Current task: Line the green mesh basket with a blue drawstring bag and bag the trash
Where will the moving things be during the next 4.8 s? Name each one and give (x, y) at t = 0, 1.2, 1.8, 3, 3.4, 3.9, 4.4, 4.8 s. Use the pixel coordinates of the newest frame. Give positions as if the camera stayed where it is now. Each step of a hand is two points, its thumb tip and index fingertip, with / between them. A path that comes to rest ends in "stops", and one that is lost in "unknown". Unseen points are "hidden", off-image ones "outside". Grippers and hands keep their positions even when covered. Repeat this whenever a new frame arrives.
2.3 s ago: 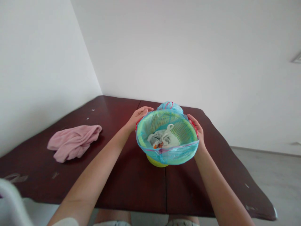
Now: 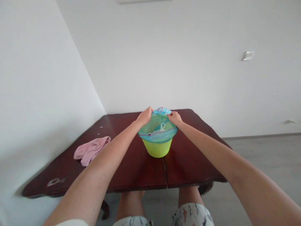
blue drawstring bag: (158, 129) (155, 127) (155, 127) (156, 121) (156, 123) (155, 124) (157, 130) (158, 137)
left hand: (151, 112)/(153, 113) (138, 116)/(133, 117) (127, 111)/(122, 118) (126, 91)/(136, 93) (139, 88)/(143, 90) (141, 80)/(148, 83) (159, 91)/(159, 104) (171, 132)/(166, 112)
right hand: (166, 115)/(168, 115) (177, 122)/(181, 124) (184, 107)/(189, 114) (172, 102)/(174, 90) (163, 95)/(160, 100) (157, 93)/(159, 109) (142, 105)/(157, 104) (159, 103)/(159, 109)

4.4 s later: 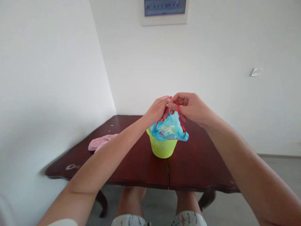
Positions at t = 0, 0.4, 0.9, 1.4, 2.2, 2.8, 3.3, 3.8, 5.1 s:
blue drawstring bag: (169, 127) (171, 133) (164, 132) (161, 130) (165, 132) (165, 129) (164, 129) hidden (182, 117)
left hand: (173, 98)/(172, 107) (180, 130)/(177, 114) (169, 103)/(167, 117) (161, 99)/(167, 109) (171, 116)/(181, 114) (154, 124)/(157, 127) (159, 128)/(161, 126) (159, 142)/(157, 132) (144, 147)/(144, 142)
right hand: (163, 106)/(171, 107) (174, 106)/(173, 111) (170, 112)/(172, 115) (168, 123)/(170, 130) (167, 115)/(165, 117) (179, 112)/(181, 125) (162, 134)/(163, 125) unknown

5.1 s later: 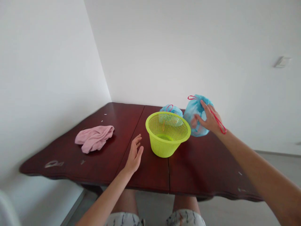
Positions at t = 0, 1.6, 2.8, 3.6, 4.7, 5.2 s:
blue drawstring bag: (198, 116) (215, 161) stops
blue drawstring bag: (171, 111) hidden (194, 127) stops
pink cloth: (95, 137) (95, 137) (95, 137) (98, 135) (164, 199) (192, 109)
left hand: (142, 146)/(141, 139) (144, 143)/(147, 144) (145, 145)/(147, 147) (102, 140)/(94, 134) (165, 215)/(165, 181) (162, 145)/(148, 118)

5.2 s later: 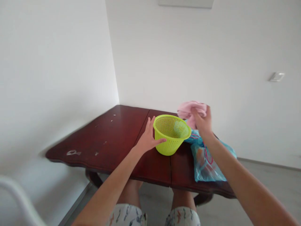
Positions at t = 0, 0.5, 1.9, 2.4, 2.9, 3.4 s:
green mesh basket: (171, 134) (167, 138) (169, 141) stops
pink cloth: (192, 112) (172, 136) hidden hidden (163, 131) (175, 131)
left hand: (166, 141)/(155, 118) (162, 140)/(151, 129) (161, 146)/(152, 135) (163, 146)/(153, 135) (162, 146)/(153, 135) (159, 145)/(151, 134)
right hand: (192, 111)/(197, 107) (172, 138)/(167, 138) unknown

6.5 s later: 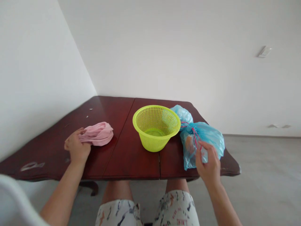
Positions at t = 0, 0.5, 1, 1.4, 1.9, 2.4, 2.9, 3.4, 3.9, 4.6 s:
blue drawstring bag: (203, 143) (201, 148) (196, 166) (204, 199) (193, 202) outside outside outside outside outside
pink cloth: (97, 134) (94, 134) (92, 139) stops
left hand: (87, 141)/(85, 134) (83, 142)/(84, 139) (123, 172)/(123, 173) (169, 179)/(162, 184) (150, 160)/(155, 166) (154, 166)/(158, 172) (154, 168)/(154, 173) (150, 170)/(156, 163) (166, 179)/(165, 185) (132, 162)/(129, 169)
right hand: (198, 150)/(198, 143) (195, 132)/(194, 130) (199, 153)/(200, 157) (174, 184)/(185, 193) (199, 189)/(201, 185) (171, 183)/(174, 187) (185, 178)/(188, 176) (190, 165)/(192, 165) (184, 167)/(185, 172) (207, 161)/(204, 169)

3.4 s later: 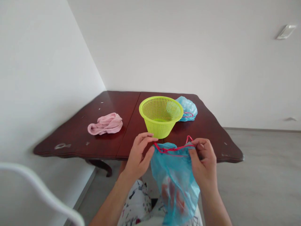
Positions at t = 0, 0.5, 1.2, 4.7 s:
blue drawstring bag: (175, 182) (173, 180) (166, 176) (176, 169)
left hand: (154, 148)/(159, 143) (168, 154)/(168, 160) (139, 139)/(137, 147) unknown
right hand: (189, 144)/(191, 145) (184, 145)/(185, 150) (205, 142)/(203, 149) (218, 158)/(214, 151)

